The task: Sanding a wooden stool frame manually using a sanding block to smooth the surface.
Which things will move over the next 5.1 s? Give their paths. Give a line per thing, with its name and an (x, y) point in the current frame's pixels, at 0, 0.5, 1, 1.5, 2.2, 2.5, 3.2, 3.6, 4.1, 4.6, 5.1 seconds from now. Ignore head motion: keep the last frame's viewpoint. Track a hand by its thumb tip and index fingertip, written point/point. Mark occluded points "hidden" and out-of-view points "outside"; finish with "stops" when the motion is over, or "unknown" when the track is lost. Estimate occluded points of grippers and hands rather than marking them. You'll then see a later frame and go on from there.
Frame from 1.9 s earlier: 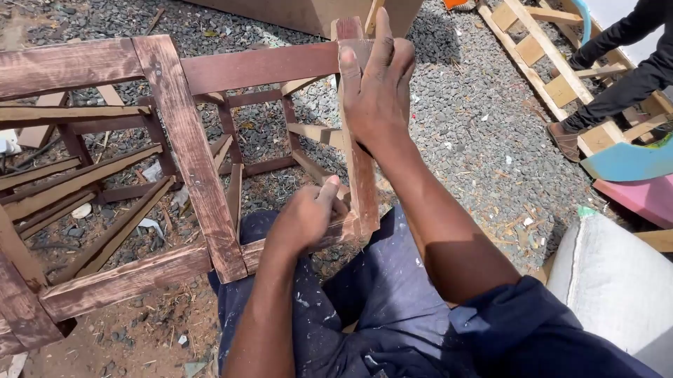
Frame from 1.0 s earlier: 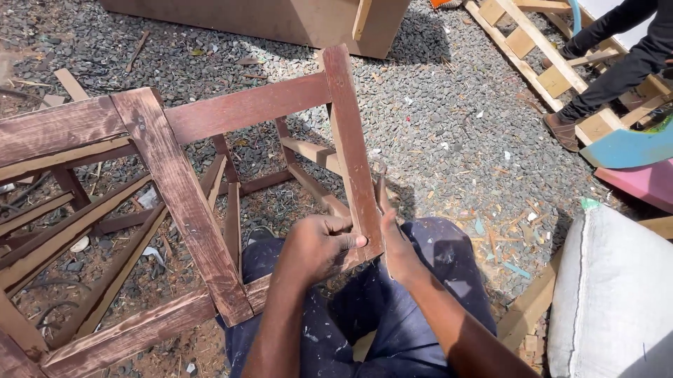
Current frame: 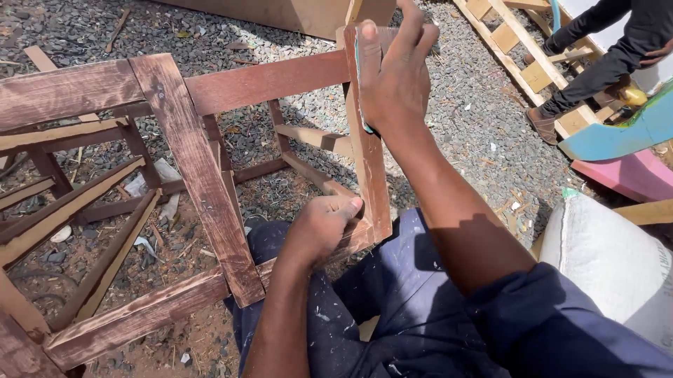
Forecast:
wooden stool frame: (202, 181) (204, 190) (197, 194) (199, 193) (194, 189) (202, 183) (203, 188) (200, 183) (202, 182) (208, 180) (204, 192)
sandpaper-covered sanding block: (370, 73) (369, 110) (387, 225) (396, 201) (393, 229) (359, 93) (349, 77) (382, 236) (367, 180) (387, 235) (386, 244)
left hand: (358, 207)/(349, 237) (359, 204)/(356, 232) (357, 196)/(358, 223) (371, 218)/(366, 229) (371, 217)/(355, 242) (359, 216)/(345, 234) (350, 213)/(355, 218) (351, 208)/(360, 220) (346, 209)/(354, 218) (355, 207)/(358, 212) (370, 195)/(363, 167)
right hand: (368, 29)/(398, 2) (366, 74)/(401, 46) (382, 202)/(402, 166) (403, 168)/(376, 146) (401, 209)/(394, 180) (356, 46)/(394, 23) (349, 41)/(358, 56) (378, 215)/(396, 178) (363, 148)/(386, 117) (379, 210)/(391, 190) (378, 220)/(394, 201)

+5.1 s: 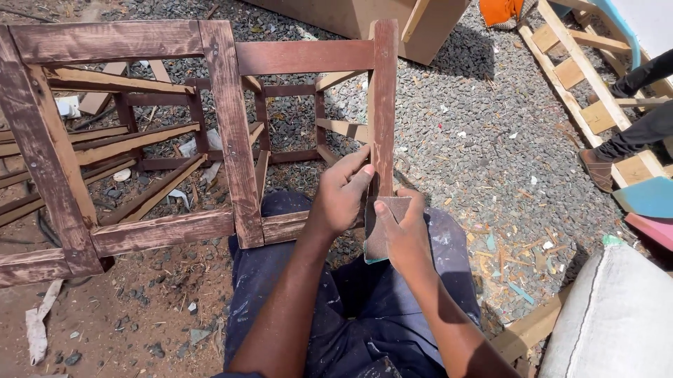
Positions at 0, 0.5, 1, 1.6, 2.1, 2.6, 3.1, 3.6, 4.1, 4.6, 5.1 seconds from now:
sandpaper-covered sanding block: (383, 228) (411, 134) (402, 239) (388, 236) (361, 248) (364, 237) (366, 232) (367, 234) (367, 255) (385, 257) (398, 232)
left hand: (370, 170)/(372, 147) (375, 163)/(378, 139) (380, 210)/(367, 183) (372, 207)/(360, 227) (367, 203)/(355, 226) (364, 198)/(353, 221) (356, 228)/(372, 209) (351, 225)/(372, 210) (356, 228)/(364, 198) (363, 226)/(370, 199) (362, 233)/(368, 215)
right hand: (378, 201)/(401, 193) (398, 96)/(431, 99) (393, 213)/(418, 209) (357, 247)/(402, 228) (340, 263)/(367, 233) (351, 257)/(368, 231) (362, 240)/(359, 217) (363, 236)/(358, 218) (361, 277)/(364, 249) (396, 249)/(393, 240) (379, 213)/(408, 191)

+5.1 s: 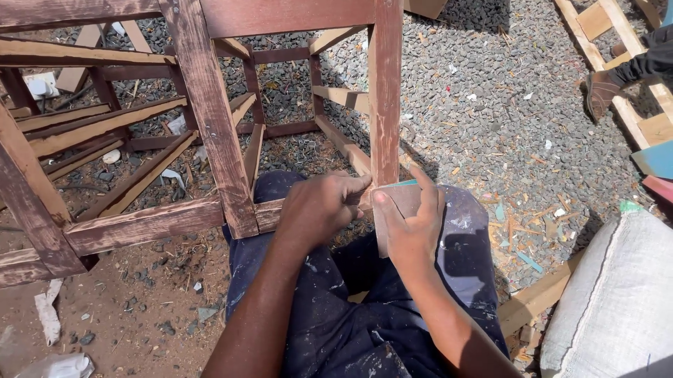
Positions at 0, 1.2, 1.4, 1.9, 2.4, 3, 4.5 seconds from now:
sandpaper-covered sanding block: (397, 215) (396, 212) (393, 222) (396, 205) (396, 214) (401, 213) (404, 201)
left hand: (359, 218)/(365, 198) (364, 188)/(360, 205) (362, 189)/(357, 207) (365, 188)/(360, 209) (364, 191)/(360, 210) (364, 191)/(367, 200) (360, 131)/(366, 124)
right hand: (377, 196)/(409, 169) (382, 188)/(410, 185) (376, 199)/(404, 193) (378, 183)/(405, 175) (377, 193)/(403, 186) (382, 190)/(410, 181) (387, 176)/(418, 157)

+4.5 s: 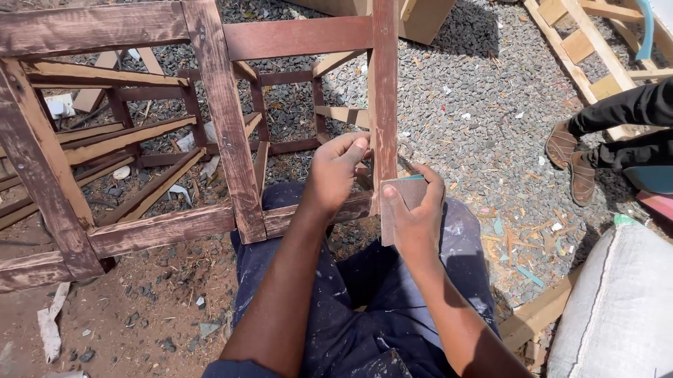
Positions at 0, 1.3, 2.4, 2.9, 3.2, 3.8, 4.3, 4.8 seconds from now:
wooden stool frame: (228, 121) (235, 121) (238, 123) (243, 121) (238, 121) (232, 122) stops
sandpaper-covered sanding block: (403, 207) (404, 192) (395, 176) (395, 177) (395, 80) (393, 97) (389, 201) (385, 203)
left hand: (360, 141)/(366, 135) (375, 128)/(380, 160) (371, 127)/(373, 171) (374, 127)/(376, 172) (369, 125)/(365, 170) (373, 127)/(381, 146) (371, 131)/(381, 141) (368, 131)/(377, 146)
right hand: (386, 183)/(415, 165) (385, 167)/(418, 152) (376, 149)/(397, 142) (383, 149)/(401, 141) (378, 55)/(397, 42) (375, 64)/(398, 52) (376, 177)/(397, 165) (367, 179)/(390, 163)

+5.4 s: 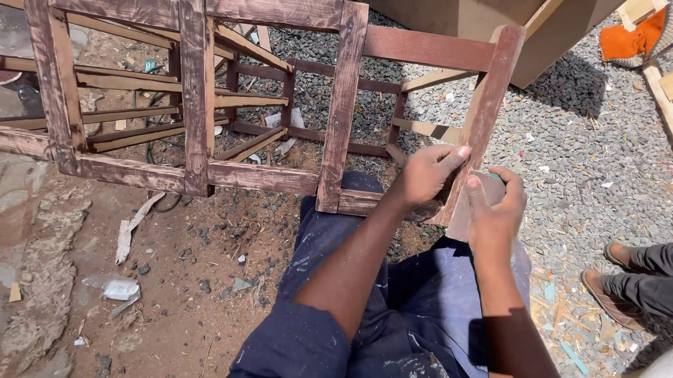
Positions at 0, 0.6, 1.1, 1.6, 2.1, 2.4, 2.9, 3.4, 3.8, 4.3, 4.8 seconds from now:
sandpaper-covered sanding block: (473, 203) (474, 196) (500, 123) (485, 175) (478, 224) (497, 159) (480, 221) (470, 253) (478, 255) (470, 234) (474, 234)
left hand: (465, 155)/(465, 160) (463, 149)/(464, 153) (464, 145)/(465, 168) (471, 143)/(468, 154) (473, 144)/(470, 156) (468, 147)/(471, 165) (480, 149)/(476, 163) (479, 164)/(473, 175) (453, 212)/(459, 150) (456, 215)/(460, 152) (460, 218)/(465, 159)
right hand: (474, 174)/(493, 167) (473, 167)/(493, 162) (495, 97)/(516, 87) (486, 143)/(504, 140) (471, 196)/(489, 189) (488, 133)/(510, 122) (474, 193)/(495, 190) (453, 227)/(482, 219) (468, 227)/(500, 218) (466, 209)/(485, 209) (473, 206)/(488, 206)

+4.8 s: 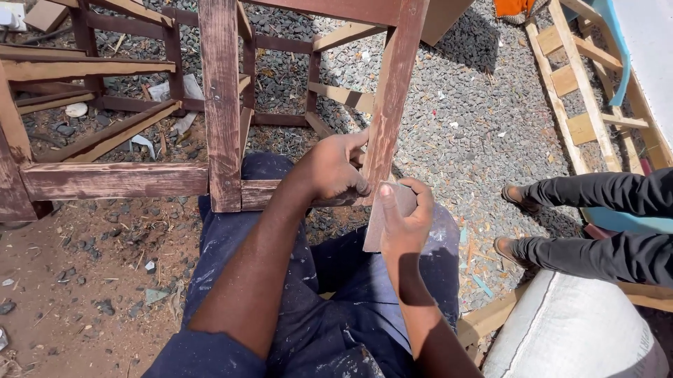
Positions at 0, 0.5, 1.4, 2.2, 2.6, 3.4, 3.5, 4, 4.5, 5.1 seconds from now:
wooden stool frame: (222, 82) (223, 81) (221, 85) (224, 92) (212, 90) (218, 89) (217, 90) (221, 89) (221, 89) (238, 86)
sandpaper-covered sanding block: (388, 215) (385, 226) (394, 204) (397, 167) (397, 231) (398, 235) (409, 229) (363, 223) (376, 216) (388, 98)
left hand: (371, 201)/(372, 136) (373, 203)/(373, 134) (376, 141)/(375, 145) (373, 140)/(371, 159) (370, 192)/(359, 157) (341, 196)/(354, 189) (341, 195)/(354, 190) (339, 190)/(353, 187) (346, 188)/(351, 189) (349, 188)/(328, 180)
right hand: (384, 186)/(399, 184) (376, 202)/(392, 196) (378, 175)/(410, 168) (385, 138)/(418, 129) (382, 211)/(409, 201) (396, 212)/(424, 203) (414, 203)/(445, 199) (352, 203)/(372, 196) (362, 198)/(381, 185) (378, 90)/(398, 43)

